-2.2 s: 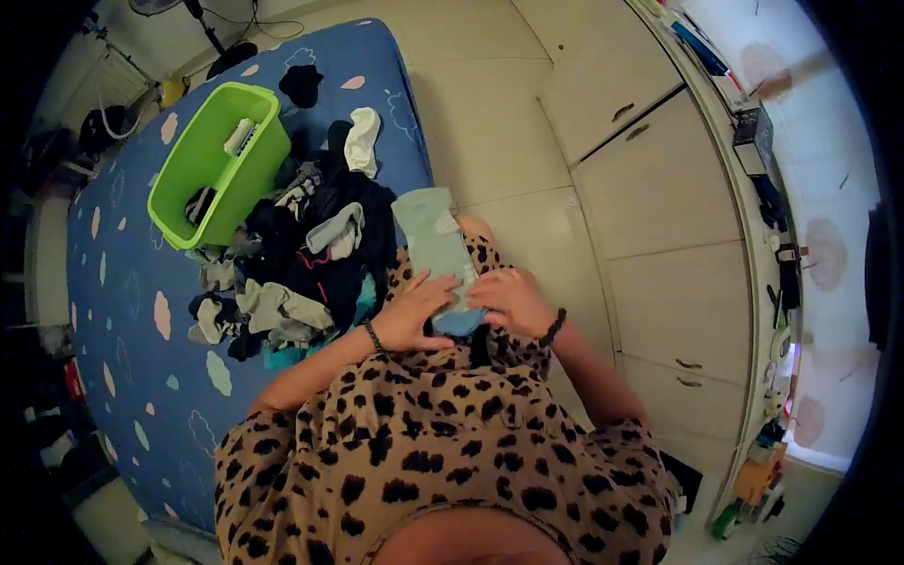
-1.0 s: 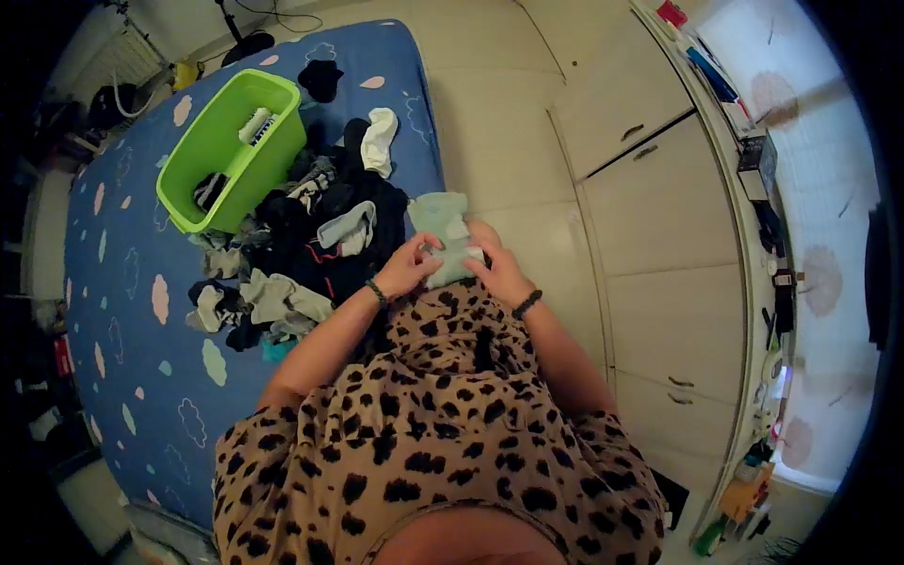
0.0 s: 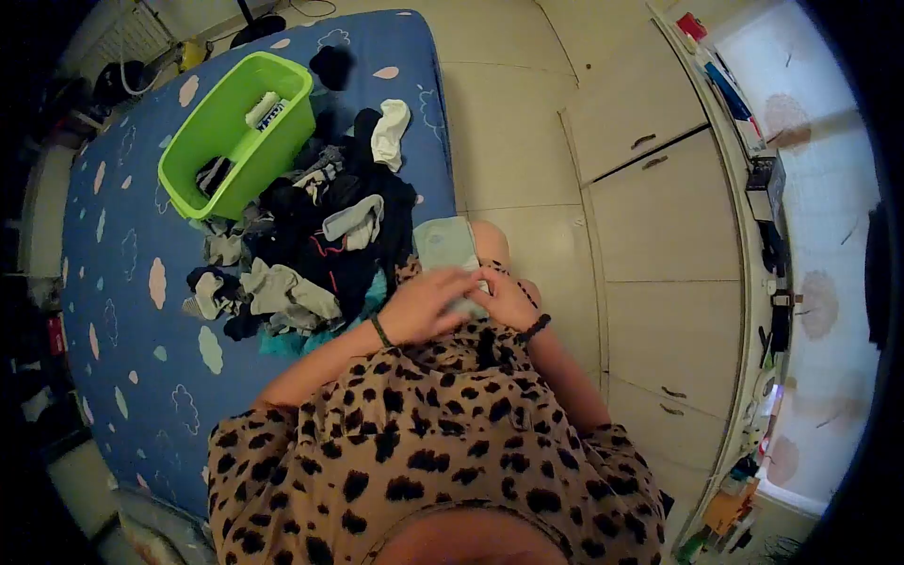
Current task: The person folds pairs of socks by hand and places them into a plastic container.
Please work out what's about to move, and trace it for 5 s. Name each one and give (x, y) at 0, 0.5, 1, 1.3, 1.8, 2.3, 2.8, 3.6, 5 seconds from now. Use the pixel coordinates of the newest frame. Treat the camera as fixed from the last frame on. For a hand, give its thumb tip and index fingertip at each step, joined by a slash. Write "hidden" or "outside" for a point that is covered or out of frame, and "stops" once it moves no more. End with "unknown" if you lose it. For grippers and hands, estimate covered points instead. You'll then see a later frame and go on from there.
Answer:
pale green sock pair: (446, 254) (442, 248) (421, 247) (391, 247) (160, 203) (232, 164) (238, 162) (224, 174) (224, 174)
light gray sock: (266, 290) (266, 290) (266, 290) (266, 290) (266, 290) (266, 290) (266, 290) (266, 290) (266, 309)
left hand: (454, 315)/(475, 282) (443, 272)/(447, 263) (411, 260)/(432, 254) (405, 289)/(410, 245) (233, 211)/(216, 159) (243, 192)/(235, 177) (238, 172)/(234, 166) (243, 188)/(227, 144) (251, 302)/(245, 293)
right hand: (469, 293)/(471, 281) (460, 280)/(459, 251) (441, 271)/(448, 252) (425, 280)/(416, 258) (413, 287)/(398, 274) (415, 266)/(402, 266) (416, 258)/(408, 260) (419, 256)/(410, 260) (364, 421)/(356, 409)

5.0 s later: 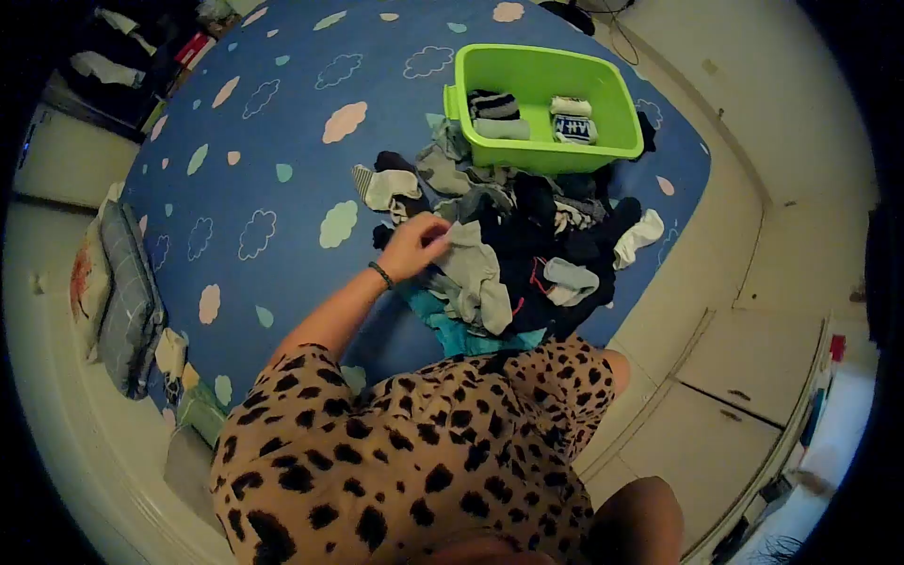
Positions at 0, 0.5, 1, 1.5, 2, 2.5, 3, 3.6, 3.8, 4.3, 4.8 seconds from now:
light gray sock: (458, 263) (441, 244) (452, 276) (551, 329) (578, 375) (592, 388) (588, 398) (571, 374) (574, 378) (577, 386) (594, 405)
light gray sock: (486, 285) (486, 285) (485, 282) (596, 354) (625, 399) stops
left hand: (448, 243)/(447, 229) (425, 201)/(425, 199) (468, 251)/(464, 242) (555, 285)/(549, 286) (595, 338)/(590, 335) (617, 352)/(622, 356) (582, 340)/(586, 342) (554, 345)/(560, 350) (562, 361)/(568, 362) (560, 379)/(558, 370) (556, 376)/(576, 378)
right hand: (557, 450)/(552, 437) (562, 476)/(554, 461) (488, 309)/(501, 297) (617, 376)/(615, 371) (580, 398)/(596, 388) (571, 389)/(587, 368) (598, 423)/(591, 414) (572, 390)/(580, 384) (576, 393)/(586, 387) (558, 392)/(573, 389) (612, 419)/(618, 410)

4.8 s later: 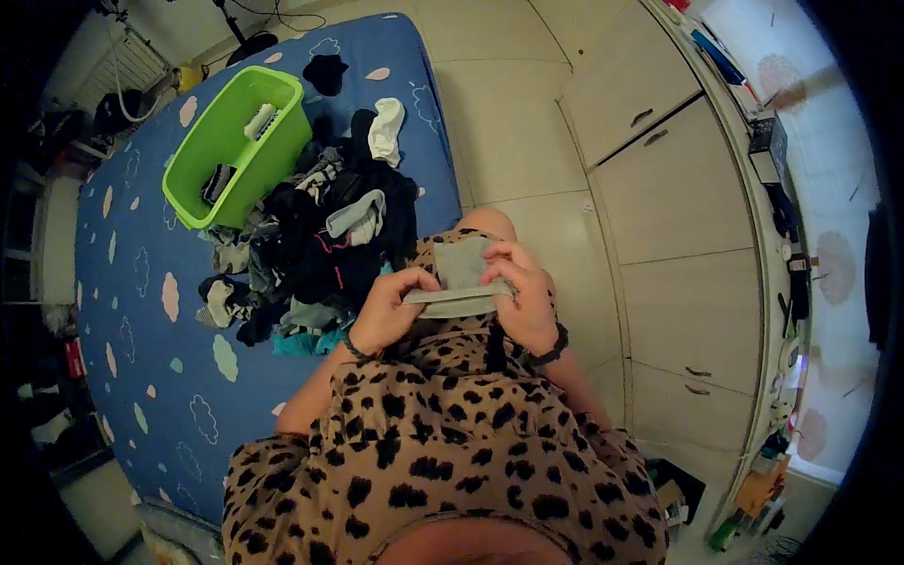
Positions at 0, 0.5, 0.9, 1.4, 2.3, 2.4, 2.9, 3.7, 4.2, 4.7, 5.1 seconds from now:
light gray sock: (459, 294) (443, 277) (445, 276) (442, 276) (421, 267) (419, 267) (443, 262) (446, 244) (415, 279) (448, 285) (426, 275)
left hand: (420, 302)/(435, 286) (425, 259)/(439, 253) (422, 240)/(440, 236) (426, 257)/(429, 254) (398, 244)/(405, 249) (388, 234)/(404, 232) (405, 250)/(424, 258) (412, 282)/(420, 258) (410, 274)/(416, 243) (404, 295)/(391, 256) (412, 246)/(419, 261)
right hand: (505, 281)/(494, 270) (467, 269)/(455, 270) (477, 245)/(471, 245) (458, 268)/(458, 273) (443, 291)/(442, 289) (456, 287)/(450, 286) (457, 257)/(455, 262) (444, 302)/(444, 295) (459, 293)/(458, 279) (479, 266)/(472, 245) (488, 230)/(488, 227)

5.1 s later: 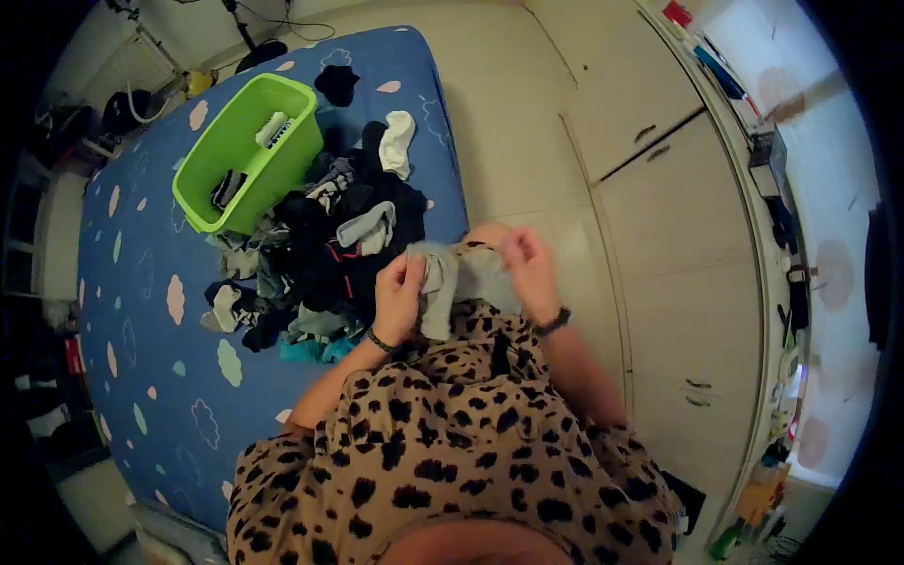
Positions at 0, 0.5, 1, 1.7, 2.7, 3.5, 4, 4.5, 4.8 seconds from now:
light gray sock: (436, 285) (436, 296) (433, 294) (438, 292) (423, 303) (462, 327) stops
light gray sock: (486, 275) (486, 275) (486, 275) (486, 275) (492, 255) (454, 281) (432, 283) (423, 284) (436, 279)
left hand: (423, 256)/(429, 272) (401, 262)/(422, 262) (436, 305)/(434, 280) (422, 284)/(428, 270) (416, 302)/(405, 274) (443, 279)/(452, 262) (452, 303)/(455, 283) (449, 297)/(450, 276) (442, 290)/(444, 272)
right hand: (496, 243)/(497, 240) (458, 287)/(453, 283) (461, 290)/(448, 287) (451, 301)/(454, 300) (489, 264)/(493, 255) (490, 284)/(492, 272) (475, 293)/(476, 286) (475, 294)/(476, 286) (491, 282)/(493, 277)

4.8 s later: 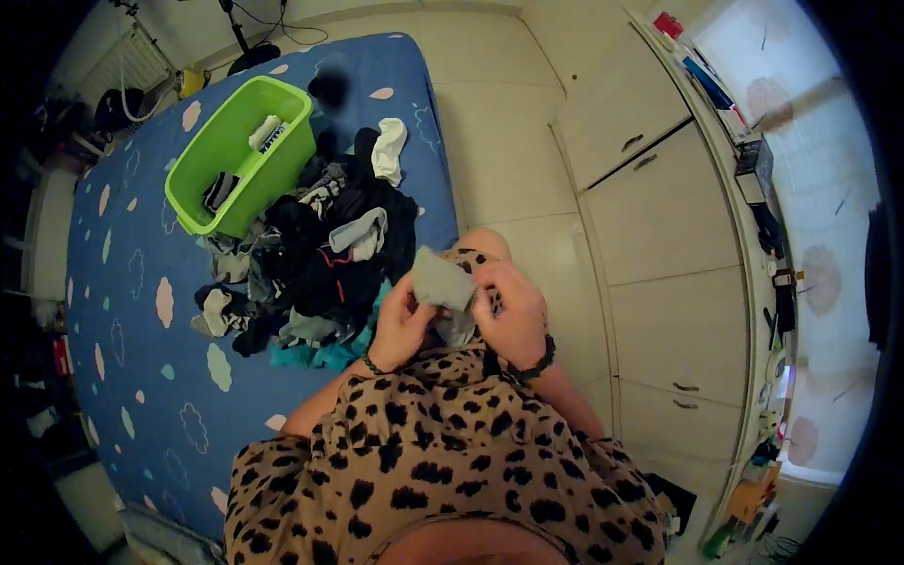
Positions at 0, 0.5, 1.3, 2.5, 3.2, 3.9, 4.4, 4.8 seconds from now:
light gray sock: (442, 282) (460, 279) (449, 272) (420, 266) (437, 283) (428, 276) (439, 265) (429, 269)
left hand: (436, 296)/(438, 278) (415, 277)/(415, 279) (421, 269)/(438, 276) (386, 255)/(409, 240) (422, 303)/(437, 266) (405, 267)/(426, 246) (422, 290)/(431, 275) (411, 296)/(419, 269)
right hand: (484, 287)/(486, 283) (501, 258)/(495, 254) (461, 273)/(463, 278) (469, 289)/(468, 283) (471, 258)/(461, 258) (459, 263)/(436, 255) (470, 252)/(460, 237) (454, 294)/(448, 261)

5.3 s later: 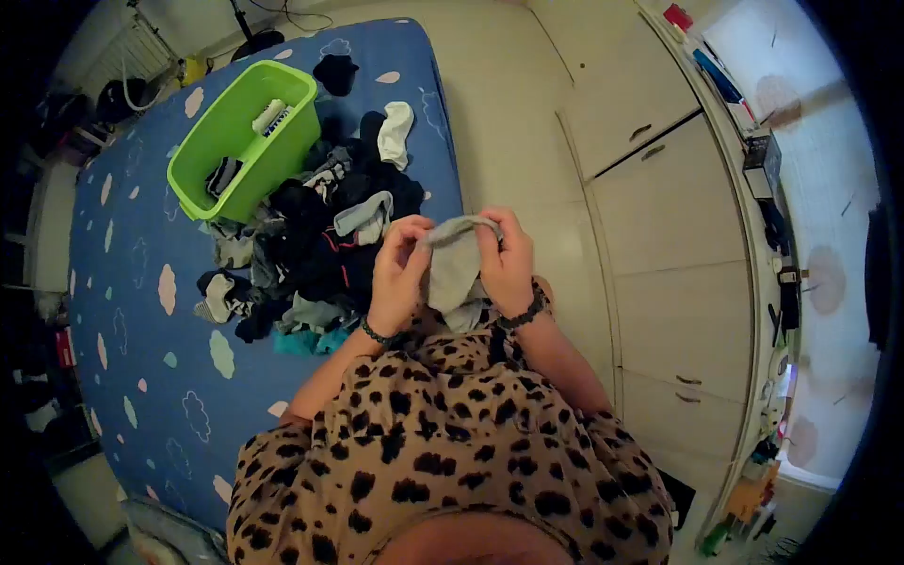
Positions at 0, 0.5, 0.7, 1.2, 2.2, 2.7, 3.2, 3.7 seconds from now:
light gray sock: (465, 318) (465, 318) (465, 318) (463, 287) (450, 291) (454, 287) (458, 270) (454, 285)
light gray sock: (453, 260) (461, 231) (460, 243) (507, 261) (494, 246) stops
left hand: (437, 248)/(429, 240) (455, 224)/(449, 228) (432, 232)/(445, 245) (449, 289)/(445, 268) (429, 269)/(425, 279) (425, 273)/(419, 282) (439, 297)/(429, 279) (439, 287)/(457, 266)
right hand: (479, 226)/(479, 219) (480, 208)/(467, 208) (488, 219)/(482, 226) (532, 244)/(519, 244) (459, 263)/(457, 253) (489, 282)/(487, 292) (474, 278)/(474, 272) (478, 298)/(486, 275)

